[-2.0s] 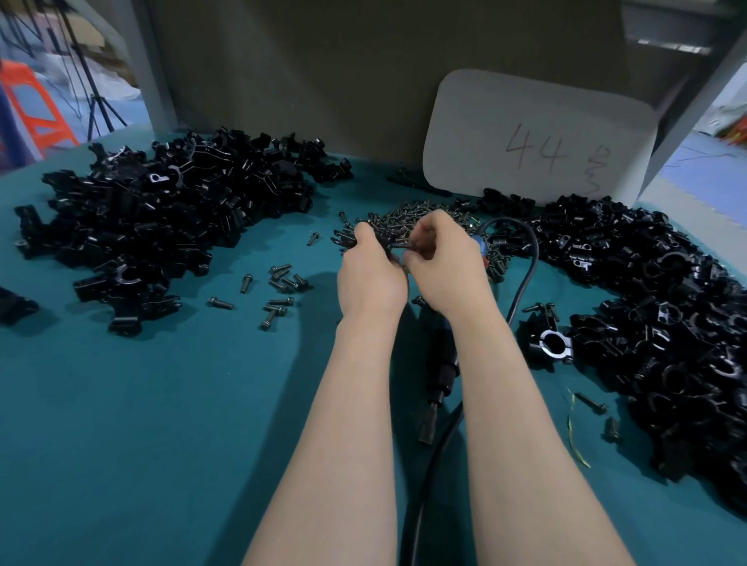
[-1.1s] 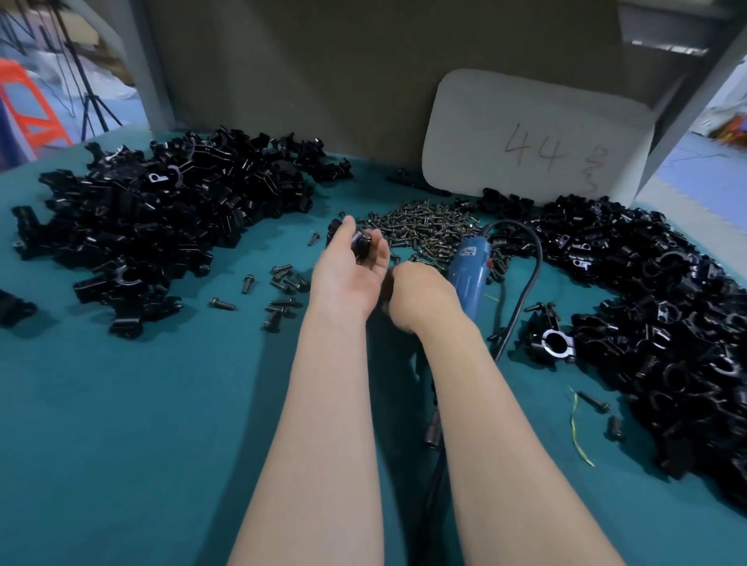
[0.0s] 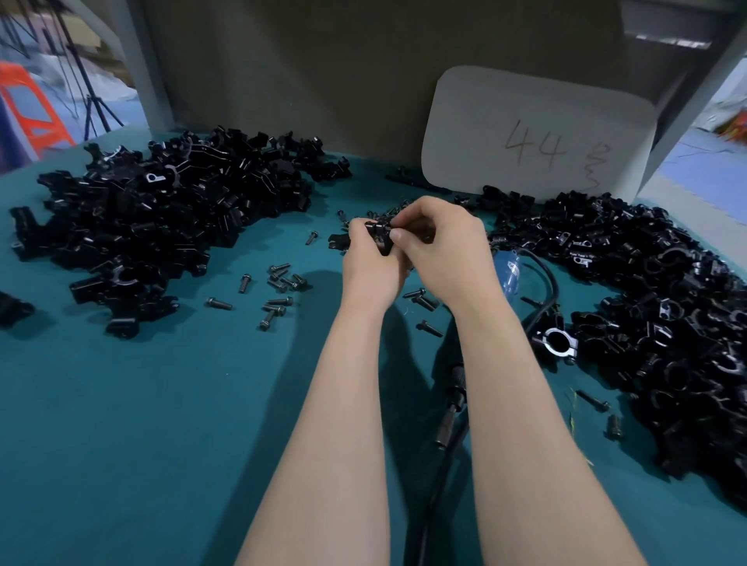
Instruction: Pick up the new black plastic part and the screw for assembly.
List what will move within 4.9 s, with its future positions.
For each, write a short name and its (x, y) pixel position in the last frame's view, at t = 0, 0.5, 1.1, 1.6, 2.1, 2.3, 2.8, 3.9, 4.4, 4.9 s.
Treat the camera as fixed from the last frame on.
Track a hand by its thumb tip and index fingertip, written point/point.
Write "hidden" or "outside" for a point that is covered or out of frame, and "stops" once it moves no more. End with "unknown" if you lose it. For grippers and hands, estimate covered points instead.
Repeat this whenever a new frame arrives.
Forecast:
black plastic clamp part: (371, 235) (378, 231) (378, 230) (384, 232) (387, 226) (386, 228) (390, 223) (382, 224) (391, 231) (394, 235)
left hand: (398, 234)/(386, 226) (406, 223)/(379, 224) (403, 217)/(383, 222) (406, 221)/(403, 236) (410, 215)/(389, 221) (404, 215)/(387, 224) (413, 212)/(393, 218) (405, 215)/(392, 222) (412, 226)/(393, 237) (414, 241)/(394, 238)
right hand: (397, 228)/(389, 224) (405, 209)/(403, 216) (398, 210)/(397, 216) (404, 208)/(407, 220) (405, 203)/(404, 210) (402, 204)/(402, 211) (405, 200)/(403, 207) (406, 208)/(400, 199) (410, 206)/(414, 220) (412, 225)/(417, 234)

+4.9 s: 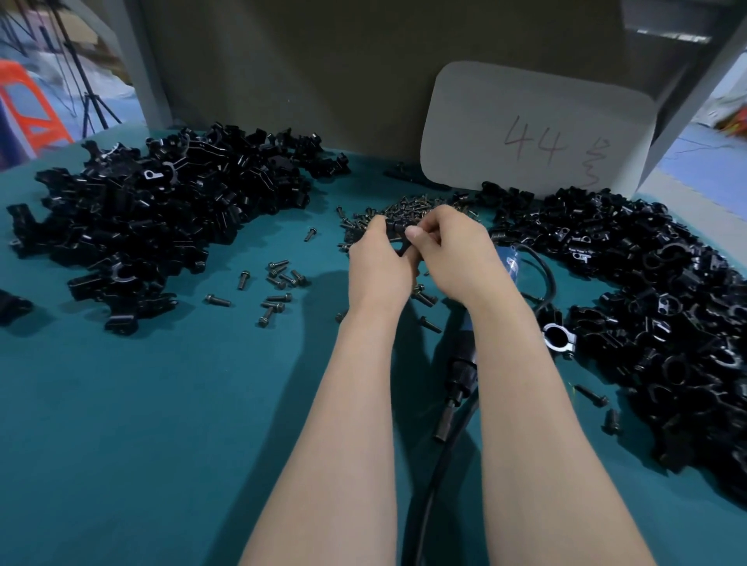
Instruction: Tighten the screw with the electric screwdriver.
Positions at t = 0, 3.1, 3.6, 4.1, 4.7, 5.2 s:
black plastic clamp part: (392, 231) (364, 256) (364, 254) (361, 251) (348, 245) (352, 249)
blue corded electric screwdriver: (474, 320) hidden (537, 245) (543, 226) (533, 244) (534, 234)
left hand: (412, 237)/(393, 235) (389, 260)/(369, 257) (386, 257)/(364, 257) (382, 252)/(359, 254) (364, 236)/(346, 243) (369, 239)/(346, 239)

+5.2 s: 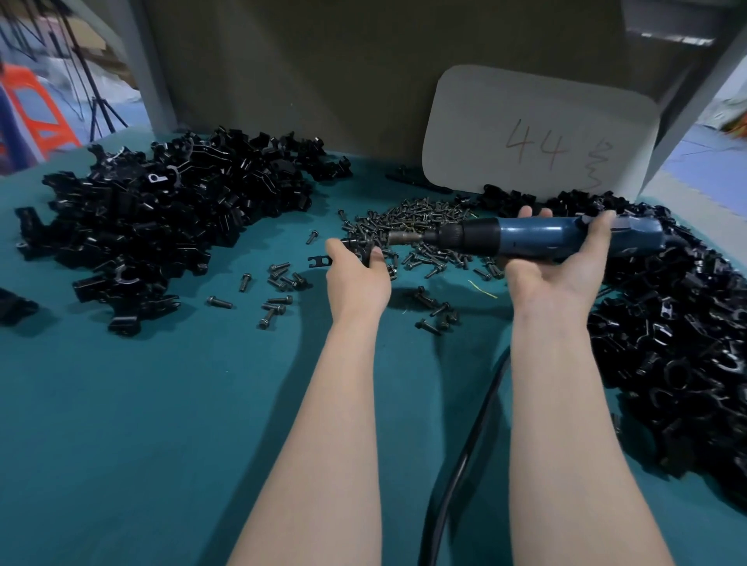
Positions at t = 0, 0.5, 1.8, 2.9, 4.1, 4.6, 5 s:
black plastic clamp part: (354, 252) (354, 252) (358, 254) (361, 248) (358, 250) (360, 251) (331, 241)
blue corded electric screwdriver: (533, 237) (520, 236) (528, 242) (536, 229) (536, 218) (535, 227) (548, 225)
left hand: (371, 242)/(348, 242) (370, 252)/(349, 250) (375, 250)/(357, 255) (378, 245)/(362, 249) (380, 247)/(363, 251) (380, 255)/(367, 258) (334, 223)/(339, 239)
right hand: (595, 202)/(565, 209) (582, 197)/(546, 203) (562, 201)/(553, 218) (563, 196)/(558, 213) (560, 178)/(562, 186) (582, 184)/(564, 193) (583, 183)/(575, 198)

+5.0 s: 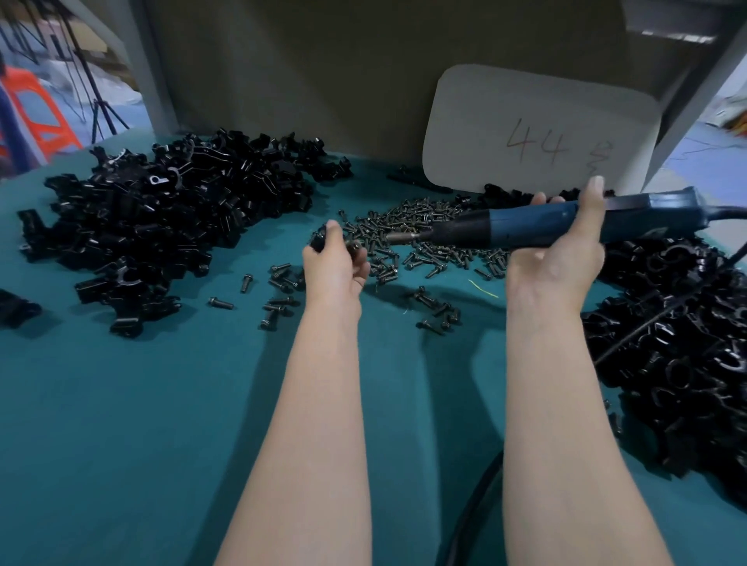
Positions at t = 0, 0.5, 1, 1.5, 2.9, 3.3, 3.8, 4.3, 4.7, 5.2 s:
blue corded electric screwdriver: (549, 224) (538, 215) (535, 191) (540, 171) (517, 189) (521, 210) (530, 206) (529, 205) (529, 194) (542, 198)
left hand: (334, 223)/(340, 239) (354, 227)/(353, 240) (345, 221)/(349, 236) (344, 225)/(350, 240) (333, 226)/(339, 239) (344, 230)/(344, 238) (354, 231)/(350, 237) (357, 230)/(354, 236) (354, 224)/(354, 232) (353, 211)/(345, 215)
right hand: (583, 182)/(576, 197) (559, 172)/(557, 189) (541, 161)/(563, 169) (515, 142)/(560, 140) (566, 149)/(543, 154) (558, 162)/(564, 171) (573, 157)/(551, 167) (567, 159)/(553, 173) (561, 153)/(559, 167) (579, 149)/(560, 173)

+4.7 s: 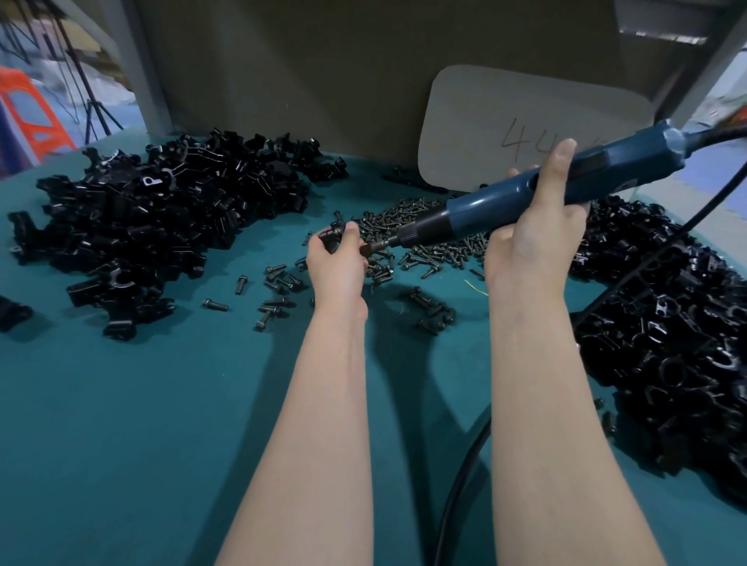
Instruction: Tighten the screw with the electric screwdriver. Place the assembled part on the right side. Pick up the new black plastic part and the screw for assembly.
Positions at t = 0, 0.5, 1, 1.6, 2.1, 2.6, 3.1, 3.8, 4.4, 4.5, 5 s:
black plastic clamp part: (333, 238) (334, 231) (321, 233) (353, 238) (369, 229) (279, 218) (340, 234) (363, 234) stops
blue corded electric screwdriver: (523, 195) (537, 199) (531, 217) (464, 304) (454, 301) stops
left hand: (350, 225)/(349, 233) (349, 212)/(341, 216) (332, 214)/(333, 221) (362, 222)/(363, 227) (390, 219)/(384, 215) (290, 202)/(288, 212) (340, 213)/(343, 221) (380, 216)/(379, 219) (383, 209)/(377, 211) (384, 209)/(378, 210) (387, 215)/(378, 223)
right hand: (555, 154)/(553, 167) (573, 149)/(554, 174) (570, 160)/(554, 197) (440, 269)/(505, 253) (399, 235)/(390, 256) (329, 272)/(317, 274) (394, 270)/(386, 263) (394, 235)/(390, 230) (396, 222)/(403, 256) (397, 220)/(405, 259) (399, 233)/(398, 257)

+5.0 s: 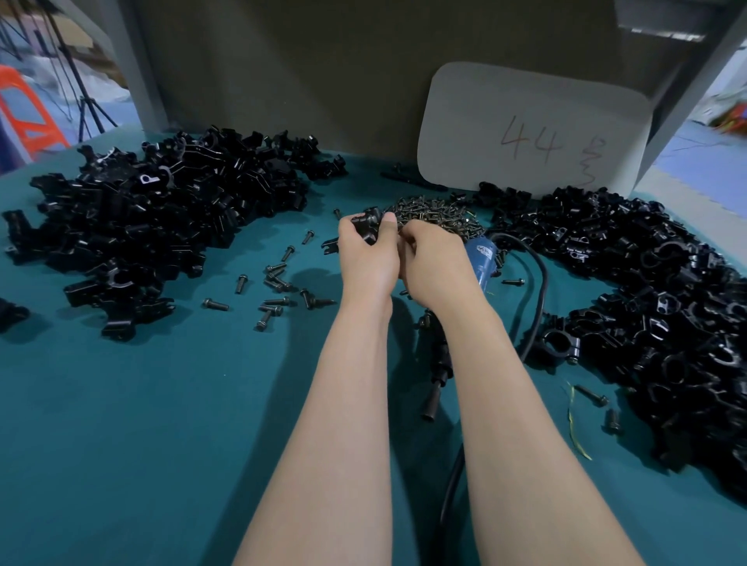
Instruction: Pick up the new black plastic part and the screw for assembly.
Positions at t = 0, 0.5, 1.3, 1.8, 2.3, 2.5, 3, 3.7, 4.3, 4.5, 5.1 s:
black plastic clamp part: (365, 228) (362, 231) (339, 236) (348, 242) (351, 245) (345, 241) (344, 239) (339, 240) (339, 238) (339, 239) (286, 237)
blue corded electric screwdriver: (474, 292) (462, 307) (518, 247) (519, 248) (526, 236) (527, 236) (532, 227) (534, 243) (476, 302) (473, 304) (468, 297)
small metal screw: hidden (385, 231) (374, 253) hidden hidden hidden hidden hidden hidden hidden hidden
left hand: (387, 213)/(379, 221) (368, 215)/(368, 224) (354, 229)/(345, 236) (368, 236)/(361, 235) (368, 233)/(359, 236) (359, 226)/(351, 235) (361, 226)/(354, 234) (353, 227)/(349, 234) (358, 224)/(350, 230) (358, 225)/(354, 231) (295, 221)/(290, 232)
right hand: (400, 231)/(399, 255) (430, 282)/(491, 256) (553, 198)/(531, 221) (566, 203)/(543, 231) (556, 203)/(543, 229) (554, 205)/(544, 229) (554, 196)/(552, 223) (584, 203)/(557, 226) (461, 268)/(511, 242) (460, 256)/(501, 234) (350, 248)/(345, 243)

